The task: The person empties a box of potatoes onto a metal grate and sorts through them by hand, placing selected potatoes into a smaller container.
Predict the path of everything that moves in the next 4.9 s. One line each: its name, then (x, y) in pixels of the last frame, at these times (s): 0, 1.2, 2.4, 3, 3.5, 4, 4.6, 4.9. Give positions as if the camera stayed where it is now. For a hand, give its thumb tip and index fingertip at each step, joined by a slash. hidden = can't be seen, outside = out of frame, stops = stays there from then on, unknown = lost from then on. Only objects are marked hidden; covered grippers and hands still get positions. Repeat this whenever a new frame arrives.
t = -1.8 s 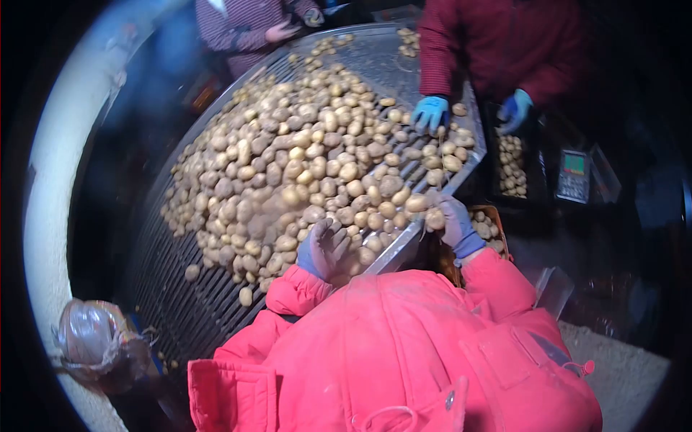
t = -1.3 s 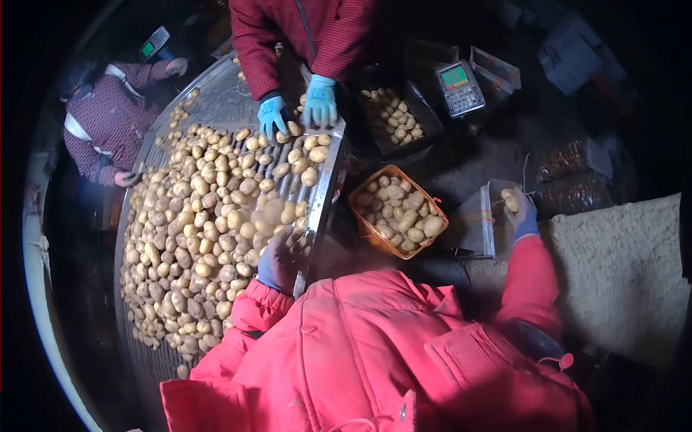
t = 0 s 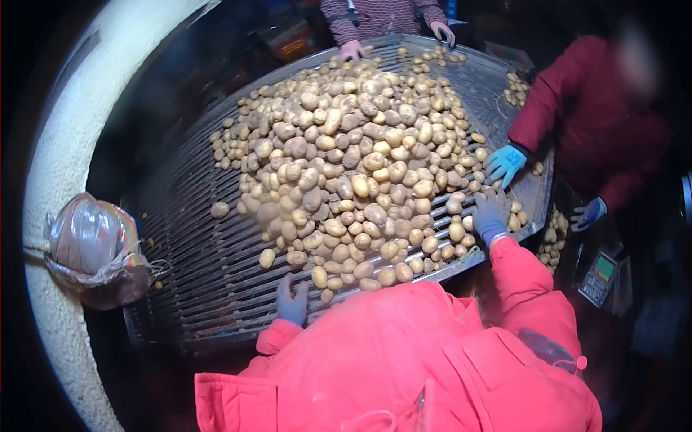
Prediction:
oblong yellow potato: hidden hidden (312, 232) (322, 242) (317, 280) hidden hidden hidden
handful of potatoes: hidden hidden hidden hidden (417, 228) (420, 259) stops
left hand: (302, 284)/(292, 273) (368, 199)/(362, 171) (313, 239)/(312, 228) (319, 249)/(322, 242) (306, 224)/(310, 218) (349, 245)/(345, 226) (331, 225)/(316, 200) (330, 220)/(324, 210)
right hand: (470, 207)/(473, 193) (407, 221)/(404, 211) (361, 237)/(362, 224) (431, 209)/(429, 197) (410, 241)/(414, 220) (420, 250)/(418, 234) (418, 255)/(409, 241) (417, 254)/(409, 241)

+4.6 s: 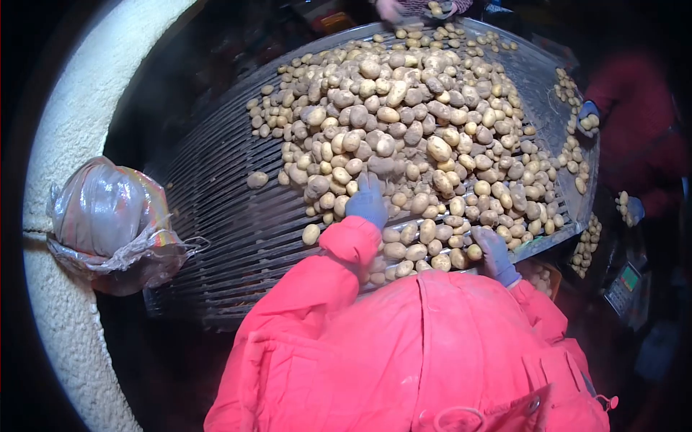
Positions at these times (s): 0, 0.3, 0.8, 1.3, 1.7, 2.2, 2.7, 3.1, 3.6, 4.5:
handful of potatoes: (474, 252) (474, 251) (452, 255) (441, 249) (464, 243) (466, 243) (466, 242) (466, 242) (549, 279) hidden
left hand: (387, 203)/(373, 175) (387, 198)/(381, 187) (419, 239)/(410, 210) (426, 246)/(427, 213) (351, 178)/(329, 166) (385, 250)/(385, 222) (353, 162)/(331, 140) (398, 198)/(391, 167) (435, 241)/(446, 217) (389, 226)/(373, 199)
right hand: (476, 243)/(469, 227) (476, 242)/(469, 227) (445, 251)/(437, 232) (438, 227)/(425, 225) (464, 226)/(452, 229) (465, 227)/(454, 229) (466, 226)/(454, 228) (467, 225)/(453, 225) (562, 269)/(548, 261) (559, 301)/(569, 296)

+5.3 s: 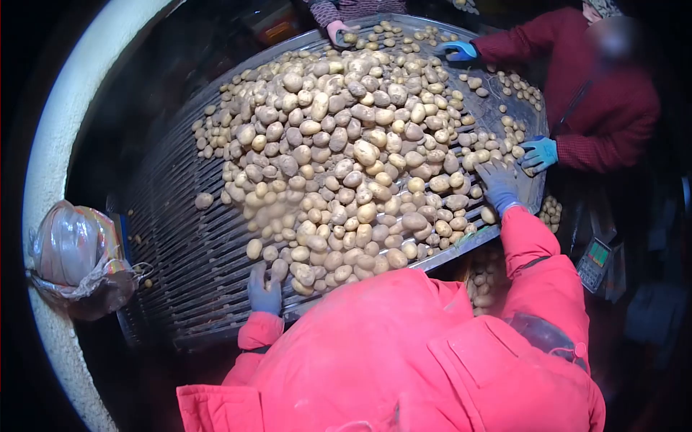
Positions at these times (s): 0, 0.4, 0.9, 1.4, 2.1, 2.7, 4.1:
left hand: (277, 277)/(264, 263) (304, 295)/(278, 270) (301, 268)/(289, 248) (295, 279)/(282, 258) (296, 280)/(282, 259) (296, 279)/(281, 259) (306, 280)/(284, 260)
right hand: (484, 181)/(479, 165) (485, 185)/(491, 175) (459, 192)/(465, 182) (436, 197)/(433, 187) (474, 159)/(482, 158) (469, 200)/(467, 192) (351, 275)/(345, 249)

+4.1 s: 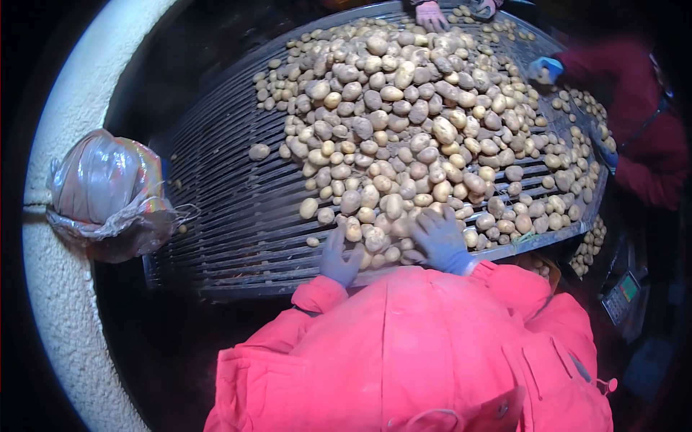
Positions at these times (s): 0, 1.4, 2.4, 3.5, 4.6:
handful of potatoes: hidden (434, 216) (486, 218) (469, 202) (481, 233)
left hand: (361, 250)/(342, 225) (420, 238)/(425, 208) (394, 209)/(388, 188) (406, 221)/(405, 206) (478, 242)/(495, 210)
right hand: (411, 253)/(411, 225) (448, 215)/(447, 189) (488, 189)/(489, 173) (476, 185)/(458, 185) (494, 208)/(469, 201)

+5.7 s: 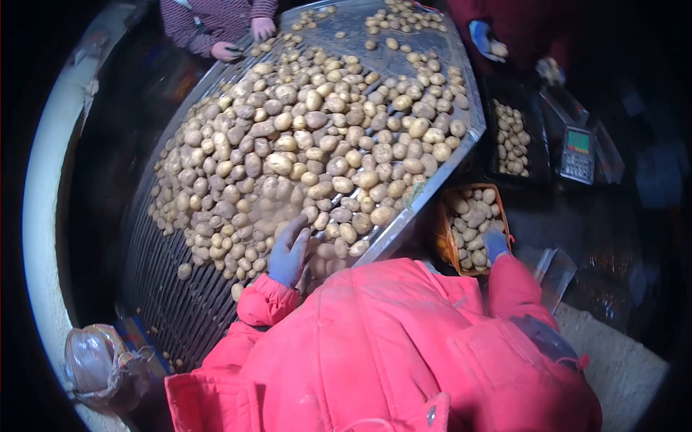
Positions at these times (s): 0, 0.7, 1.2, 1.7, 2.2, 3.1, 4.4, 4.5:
handful of potatoes: hidden hidden hidden hidden (346, 195) (301, 225) (479, 203) (489, 231)
left hand: (306, 232)/(306, 217) (285, 317)/(251, 303) (305, 290)/(284, 272) (261, 284)/(244, 278) (256, 293)/(238, 292) (267, 291)/(258, 284) (292, 276)/(264, 266) (305, 274)/(277, 257)
right hand: (485, 234)/(488, 228) (353, 244)/(339, 219) (380, 156)/(376, 138) (367, 216)/(357, 191) (326, 179)/(320, 166) (299, 236)/(295, 218) (483, 194)/(470, 197) (487, 219)/(481, 215)

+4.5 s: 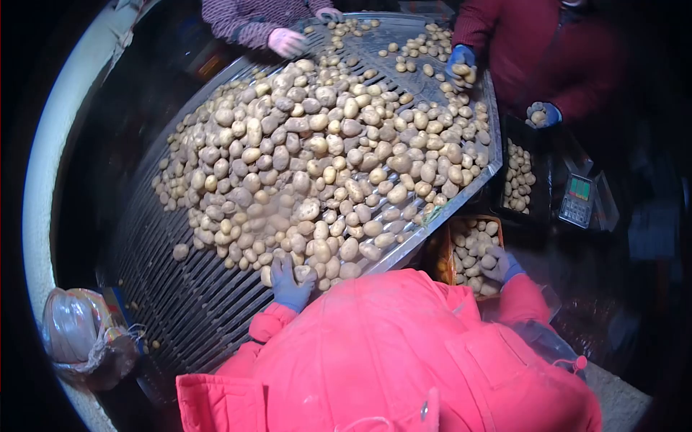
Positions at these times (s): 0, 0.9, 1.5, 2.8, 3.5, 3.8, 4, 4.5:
handful of potatoes: hidden hidden hidden hidden (360, 135) (378, 161) (380, 162) (384, 138)
left hand: (313, 276)/(288, 254) (295, 278)/(285, 264) (280, 302)/(269, 296) (283, 308)/(272, 305) stops
right hand: (489, 248)/(484, 244) (446, 134)/(449, 126) (341, 142)/(335, 122) (351, 165)/(352, 159) (346, 129)/(338, 117) (373, 162)/(365, 153) (376, 163)/(370, 154) (385, 119)/(363, 133)

